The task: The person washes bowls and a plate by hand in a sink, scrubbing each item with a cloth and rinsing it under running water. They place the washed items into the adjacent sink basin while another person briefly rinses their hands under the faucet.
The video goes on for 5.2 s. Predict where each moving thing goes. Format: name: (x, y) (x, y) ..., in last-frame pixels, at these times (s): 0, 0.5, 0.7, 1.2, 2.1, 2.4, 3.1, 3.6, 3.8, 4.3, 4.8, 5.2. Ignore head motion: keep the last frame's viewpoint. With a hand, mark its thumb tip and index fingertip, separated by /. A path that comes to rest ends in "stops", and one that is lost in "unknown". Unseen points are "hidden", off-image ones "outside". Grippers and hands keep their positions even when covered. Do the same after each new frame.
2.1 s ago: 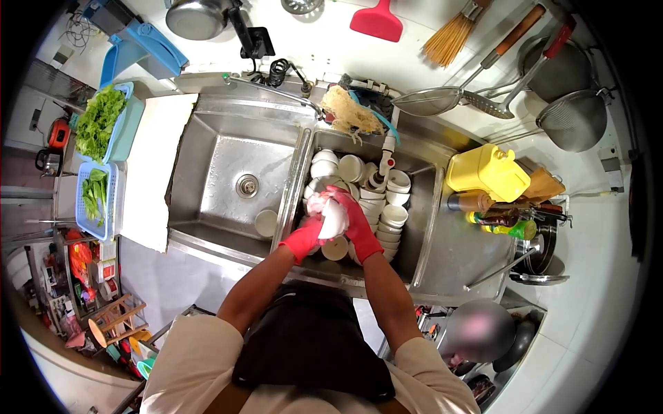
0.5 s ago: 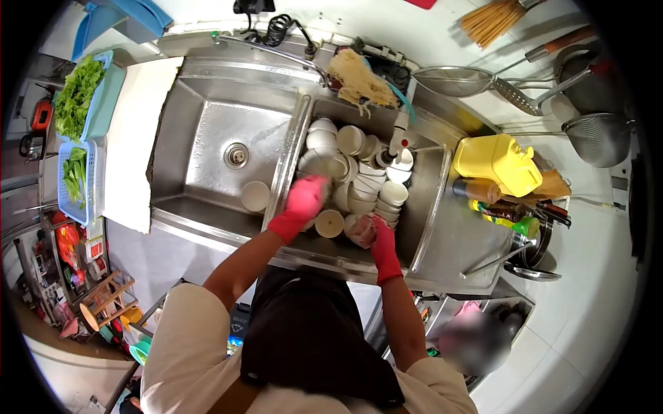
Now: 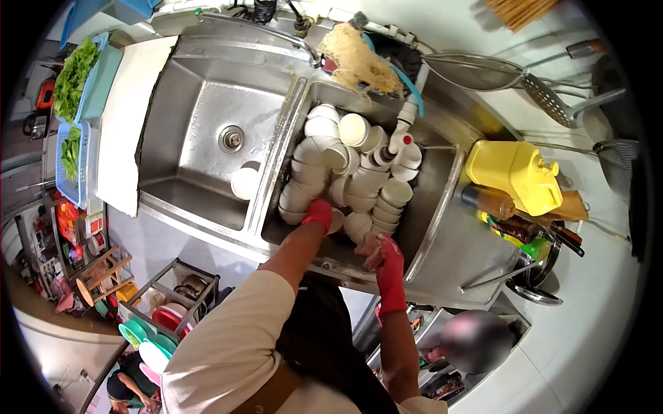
pink dishcloth: (371, 249) (361, 230) (362, 196) (319, 182) (327, 188) (337, 187) (340, 196) (347, 198) (351, 198) (337, 212) (354, 217) (353, 202)
small white bowl: (334, 220) (330, 167) (328, 188) (316, 200) (323, 210) (328, 210) (328, 202) (333, 186) (334, 185) (325, 192) (339, 191) (325, 191)
left hand: (326, 209)/(324, 211) (324, 166)/(316, 141) (324, 179)/(316, 171) (318, 179)/(313, 176) (329, 191)/(333, 186) (334, 181)/(336, 176) (323, 189)/(329, 177) (323, 176)/(328, 168) (320, 183)/(317, 167) (322, 196)/(322, 188) (336, 185)/(329, 185) (316, 181)/(309, 167)
right hand: (387, 242)/(380, 235) (386, 215)/(380, 205) (356, 198)/(364, 182) (310, 191)/(313, 188) (333, 183)/(331, 169) (327, 196)/(331, 194) (340, 202)/(343, 197) (335, 201)/(346, 186) (340, 193)/(350, 186) (326, 207)/(342, 189) (342, 205)/(341, 189) (349, 191)/(352, 180)

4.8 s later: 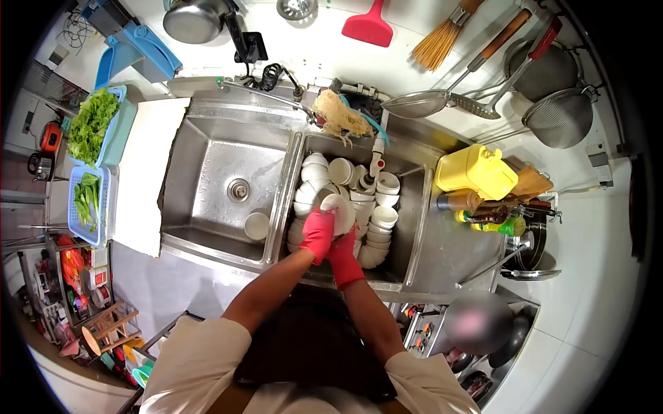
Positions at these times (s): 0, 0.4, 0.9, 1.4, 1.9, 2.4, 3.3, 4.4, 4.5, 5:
pink dishcloth: (352, 230) (350, 221) (332, 223) (310, 201) (342, 241) (367, 243) (383, 253) (340, 219) (340, 216) (345, 211)
small white bowl: (338, 213) (326, 218) (315, 213) (288, 187) (266, 193) stops
small white bowl: hidden hidden hidden hidden hidden hidden (335, 244) (335, 230) (334, 230) (327, 227)
left hand: (334, 210)/(329, 212) (318, 211)/(311, 201) (328, 216)/(339, 214) (282, 185)/(273, 180) (255, 198)/(253, 195) (304, 189)/(308, 179) (325, 236)/(325, 241) (335, 214)/(334, 211) (334, 214)/(333, 214) (325, 211)/(324, 211)
right hand: (342, 221)/(340, 211) (345, 212)/(346, 205) (328, 224)/(330, 214) (309, 196)/(306, 195) (347, 236)/(346, 233) (369, 233)/(369, 232) (383, 248)/(382, 246) (332, 224)/(345, 217) (338, 216)/(349, 216) (348, 211)/(352, 201)

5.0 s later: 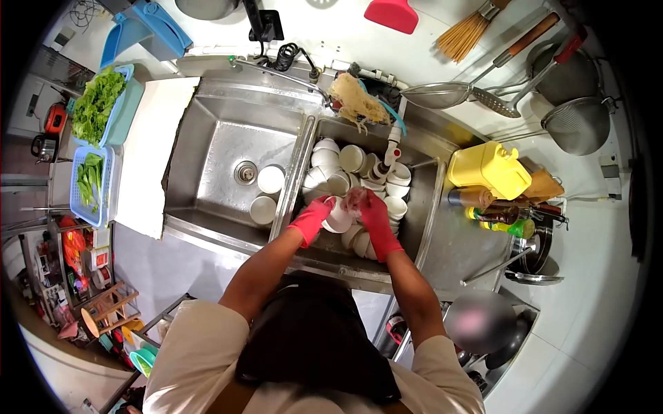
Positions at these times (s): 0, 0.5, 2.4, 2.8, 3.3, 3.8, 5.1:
pink dishcloth: (356, 200) (354, 201) (339, 199) (347, 203) (358, 219) (340, 203) (356, 229)
small white bowl: (337, 215) (340, 220) (332, 202) (330, 209) (331, 198) (333, 212) (265, 175)
left hand: (336, 199)/(334, 198) (333, 208)/(335, 201) (329, 226)/(326, 223) (334, 211)/(343, 220) (323, 193)/(316, 191) (336, 201)/(332, 201) (257, 176)/(258, 175)
right hand: (359, 200)/(363, 189) (358, 206)/(360, 189) (348, 203)/(350, 190) (354, 202)/(347, 194) (347, 221)/(351, 212) (336, 203)/(343, 200) (362, 229)/(363, 229)

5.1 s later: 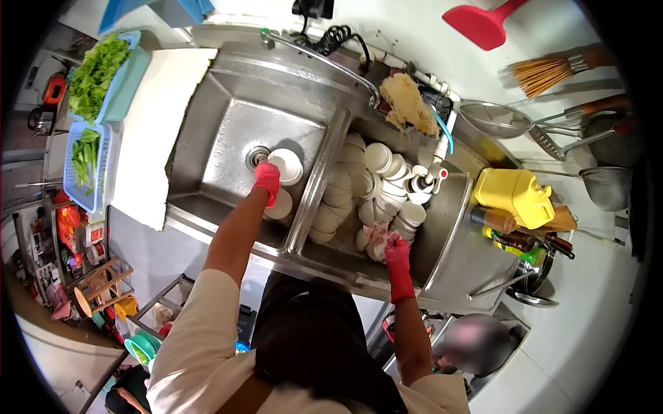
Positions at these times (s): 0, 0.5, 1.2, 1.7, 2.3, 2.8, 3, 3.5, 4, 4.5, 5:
pink dishcloth: (379, 239) (396, 242) (414, 255) (406, 252) (383, 230) (375, 214) (368, 213) (376, 212) (378, 214) (379, 218) (385, 226)
small white bowl: hidden hidden (357, 239) (353, 245) (376, 236) (366, 229) (365, 222) (363, 225) (366, 233) (370, 219) (371, 214)
left hand: (275, 167)/(275, 165) (289, 159)/(284, 149) (349, 233)/(347, 232) (345, 238)/(340, 237) (378, 226)/(374, 223) (372, 209)/(366, 210) (362, 204)/(361, 211) (357, 208)/(360, 201) (370, 214)/(372, 212) (368, 217)/(379, 206) (365, 211)/(359, 197)
right hand: (386, 240)/(386, 240) (402, 245)/(402, 242) (419, 257)/(417, 254) (410, 253)/(409, 249) (386, 236)/(391, 230) (364, 229)/(367, 221) (364, 214)/(363, 208) (379, 213)/(380, 203) (369, 218)/(370, 209) (368, 231)/(375, 226) (383, 226)/(381, 224)

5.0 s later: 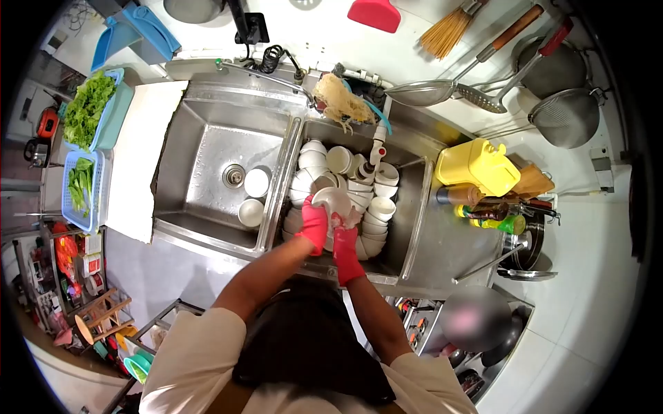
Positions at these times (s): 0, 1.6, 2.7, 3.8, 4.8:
pink dishcloth: (346, 215) (340, 215) (326, 201) (351, 236) (387, 230)
small white bowl: (330, 206) (320, 198) (318, 220) (228, 205) (229, 205)
left hand: (324, 204)/(317, 192) (318, 200)/(317, 200) (317, 198)/(315, 200) (225, 216)/(224, 216) (328, 244)/(325, 245)
right hand: (344, 216)/(342, 214) (341, 215)/(339, 213) (319, 205)/(325, 202) (365, 232)/(363, 231) (397, 236)/(399, 231)

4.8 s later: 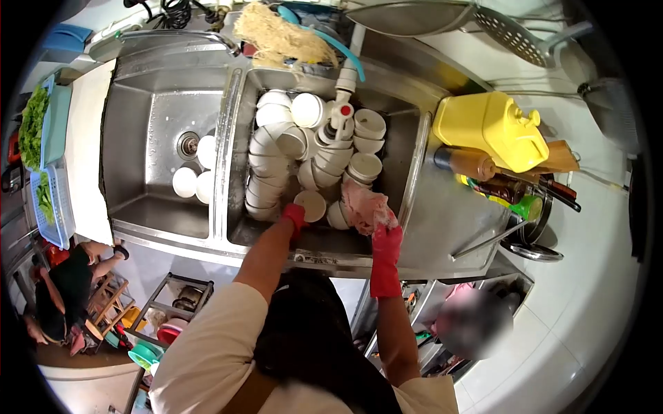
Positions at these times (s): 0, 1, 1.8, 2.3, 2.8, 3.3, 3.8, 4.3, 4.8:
pink dishcloth: (366, 208) (308, 178) (334, 168) (307, 181) (319, 195) (307, 182) (302, 177) (289, 179) (295, 222)
small white bowl: (310, 206) (302, 197) (280, 198) (301, 209) (306, 184) (290, 189) (285, 173) (278, 198) (295, 187)
left hand: (302, 211)/(300, 211) (299, 177)/(299, 179) (277, 181)/(273, 175) (309, 181)/(310, 170) (286, 177)/(279, 173) (287, 179)/(291, 162) (269, 173)/(261, 161) (284, 212)/(290, 200) (292, 172)/(275, 156)
right hand: (380, 218)/(382, 209) (304, 181)/(306, 174) (336, 171)/(335, 167) (306, 200)/(310, 175) (318, 188)/(316, 188) (300, 202)/(309, 202) (289, 192)/(301, 192) (286, 184)/(287, 167) (308, 191)/(291, 174)

